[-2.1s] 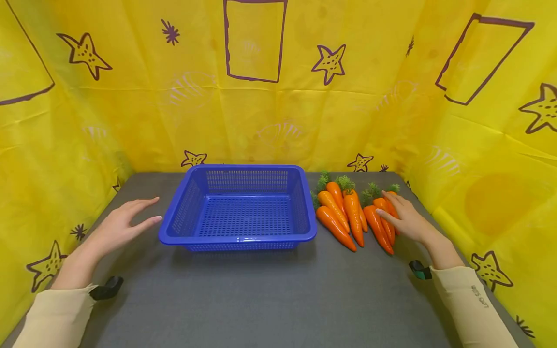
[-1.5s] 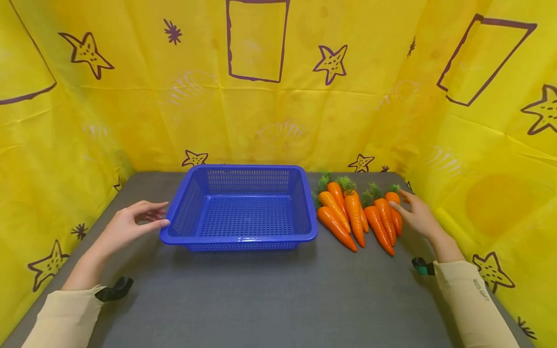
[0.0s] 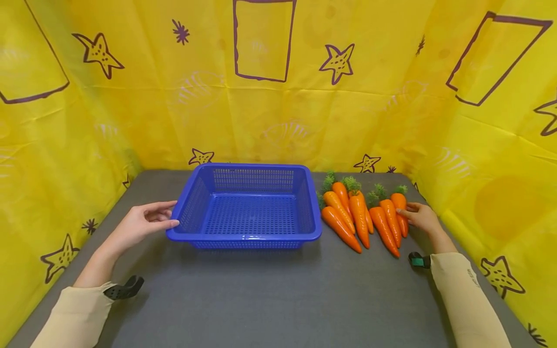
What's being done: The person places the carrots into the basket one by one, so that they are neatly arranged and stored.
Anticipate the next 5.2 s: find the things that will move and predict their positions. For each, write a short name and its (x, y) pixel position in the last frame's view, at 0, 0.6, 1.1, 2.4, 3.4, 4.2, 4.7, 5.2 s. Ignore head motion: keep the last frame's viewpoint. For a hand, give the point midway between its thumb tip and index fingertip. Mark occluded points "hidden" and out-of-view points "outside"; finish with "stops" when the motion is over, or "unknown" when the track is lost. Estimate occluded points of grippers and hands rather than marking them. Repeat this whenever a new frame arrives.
orange carrot with green top: (401, 213) (401, 213) (403, 212) (411, 204) (392, 193) (366, 185) (354, 180) (339, 177)
right hand: (402, 208) (402, 209) (403, 210) (413, 201) (392, 190) (368, 179) (355, 174) (340, 171)

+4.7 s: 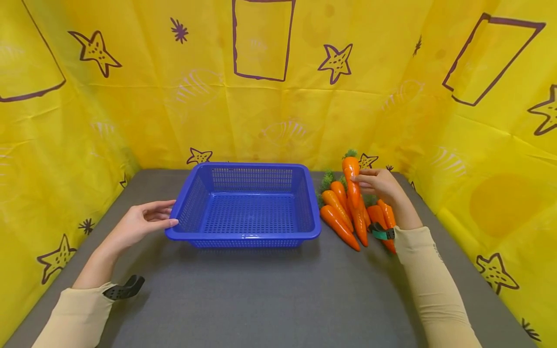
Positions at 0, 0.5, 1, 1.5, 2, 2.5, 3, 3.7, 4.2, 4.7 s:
orange carrot with green top: (352, 179) (338, 176) (321, 172) (304, 170) (278, 172) (253, 177) (235, 183) (216, 198) (211, 207) (210, 210)
right hand: (354, 173) (339, 170) (322, 168) (303, 166) (275, 170) (251, 175) (233, 181) (213, 194) (205, 206) (204, 212)

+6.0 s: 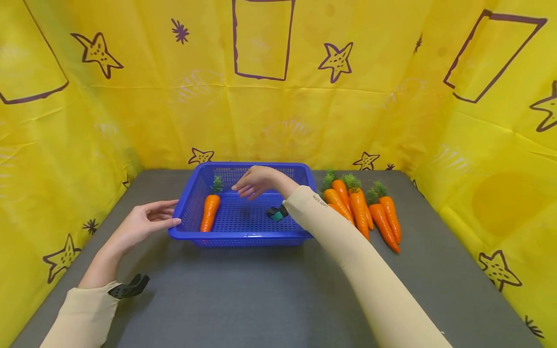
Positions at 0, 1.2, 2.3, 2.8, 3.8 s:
right hand: (230, 190) (312, 158) (379, 175) (393, 189) (392, 207)

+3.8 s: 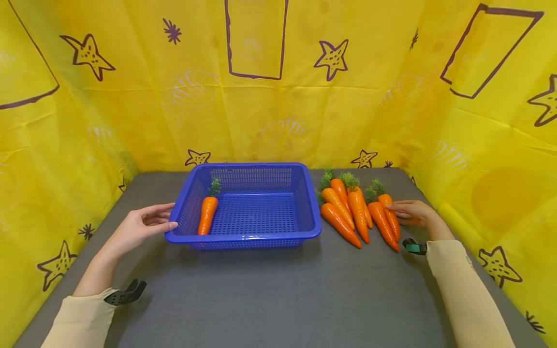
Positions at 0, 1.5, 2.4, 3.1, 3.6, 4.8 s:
orange carrot with green top: (390, 214) (396, 209) (399, 198) (378, 189) (354, 186) (303, 178)
right hand: (391, 206) (395, 203) (398, 192) (377, 182) (355, 177) (301, 170)

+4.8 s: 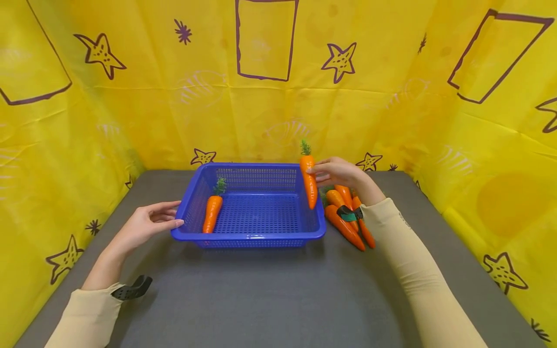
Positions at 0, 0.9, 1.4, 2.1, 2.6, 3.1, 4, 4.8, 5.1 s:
orange carrot with green top: (309, 179) (275, 185) (256, 194) (238, 201) (234, 208) (229, 212) stops
right hand: (306, 171) (270, 179) (250, 187) (232, 195) (230, 199) (233, 200) (234, 200) (241, 191) (253, 184)

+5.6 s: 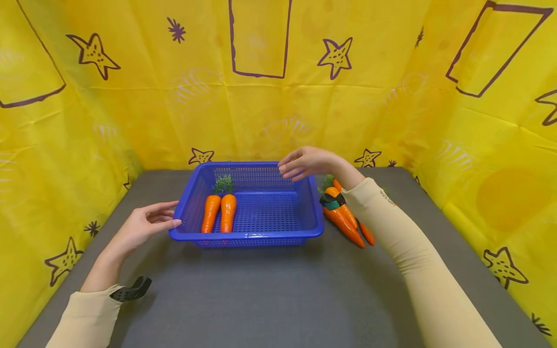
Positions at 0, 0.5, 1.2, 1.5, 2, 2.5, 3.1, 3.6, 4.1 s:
right hand: (278, 168) (305, 160) (346, 165) (362, 170) (382, 183) (397, 196) (396, 210) (391, 212) (390, 212)

